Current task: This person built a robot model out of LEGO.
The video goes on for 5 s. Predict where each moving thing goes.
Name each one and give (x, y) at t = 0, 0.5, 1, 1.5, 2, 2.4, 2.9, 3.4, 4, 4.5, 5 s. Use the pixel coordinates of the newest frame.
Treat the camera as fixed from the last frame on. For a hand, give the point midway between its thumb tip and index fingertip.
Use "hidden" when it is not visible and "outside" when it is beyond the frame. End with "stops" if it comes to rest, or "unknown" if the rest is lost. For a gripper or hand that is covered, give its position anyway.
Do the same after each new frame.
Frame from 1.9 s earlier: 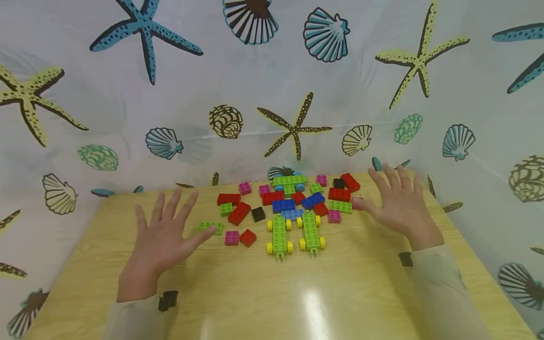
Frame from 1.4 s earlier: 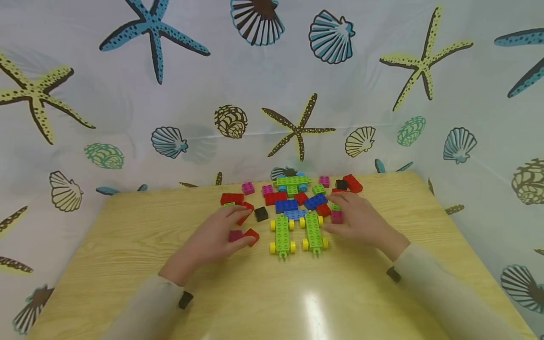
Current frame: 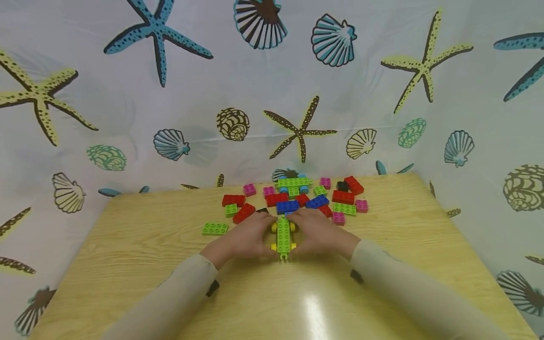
green LEGO car base with yellow wheels: (284, 237) (282, 245) (290, 282) stops
left hand: (266, 230) (265, 237) (272, 268) (274, 272) (272, 270) (272, 270) (272, 270) (269, 265) (222, 231) (224, 230) (226, 233)
right hand: (270, 229) (269, 235) (275, 267) stops

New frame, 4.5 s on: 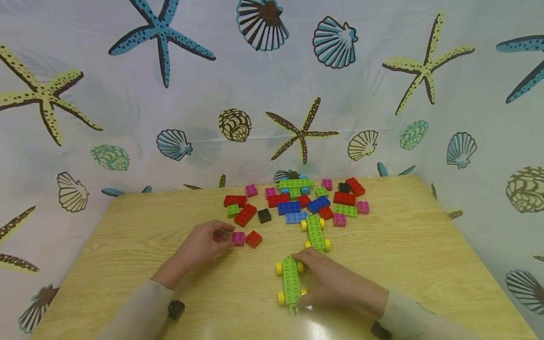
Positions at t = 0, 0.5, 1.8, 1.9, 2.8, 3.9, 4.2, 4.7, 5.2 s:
pink square LEGO brick: (238, 239) (238, 239) (276, 256) (280, 259) (290, 269) stops
left hand: (225, 230) (227, 233) (260, 248) (264, 251) (272, 260) stops

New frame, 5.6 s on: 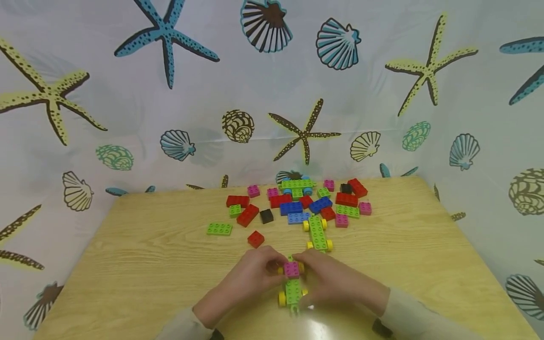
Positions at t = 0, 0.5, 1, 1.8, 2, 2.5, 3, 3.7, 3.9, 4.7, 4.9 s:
flat green rectangular LEGO plate: (219, 230) (219, 230) (219, 230) (219, 230) (219, 230) (220, 228) (220, 228) (219, 226) (219, 226) (234, 226) (244, 230)
left hand: (273, 261) (266, 253) (242, 234) (208, 219) (206, 219) (211, 225) (209, 226) (210, 221) (211, 220) (223, 221) (231, 224)

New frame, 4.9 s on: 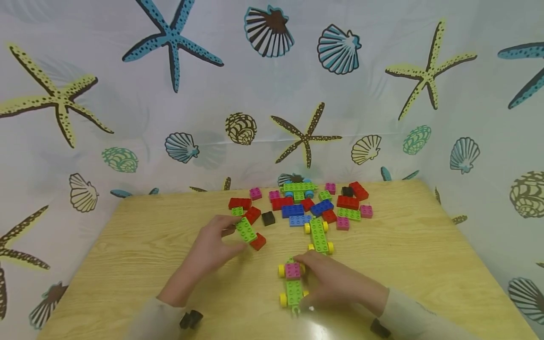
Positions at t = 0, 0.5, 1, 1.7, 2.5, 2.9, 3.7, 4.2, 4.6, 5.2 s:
flat green rectangular LEGO plate: (246, 230) (274, 251) (291, 266) stops
left hand: (233, 225) (259, 244) (275, 257) (278, 262) (277, 263) (277, 261) stops
right hand: (278, 271) (279, 270) (279, 270) (279, 273) (278, 272) (279, 270) (279, 258) (280, 260) (280, 267) (280, 267)

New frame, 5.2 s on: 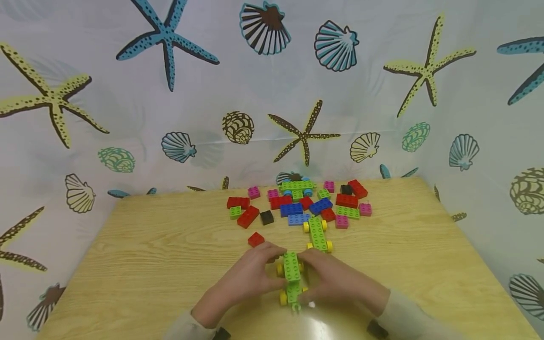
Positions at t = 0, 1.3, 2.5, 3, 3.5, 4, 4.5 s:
left hand: (273, 258) (269, 253) (248, 227) (241, 224) (246, 223) (244, 221) (243, 220)

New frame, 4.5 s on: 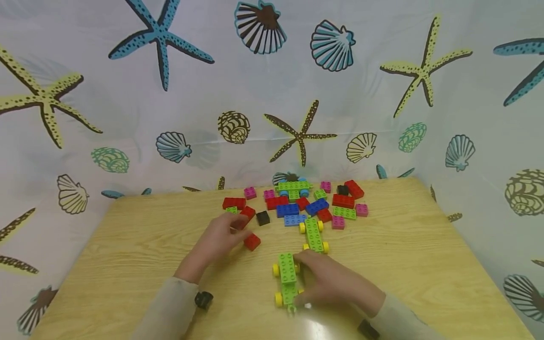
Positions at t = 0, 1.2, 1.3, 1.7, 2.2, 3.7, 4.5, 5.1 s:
red square LEGO brick: (252, 242) (252, 242) (253, 240) (252, 240) (258, 238) (282, 250) (284, 255) (284, 256)
left hand: (239, 220) (243, 230) (243, 231) (242, 232) (247, 230) (269, 242) (271, 247) (271, 248)

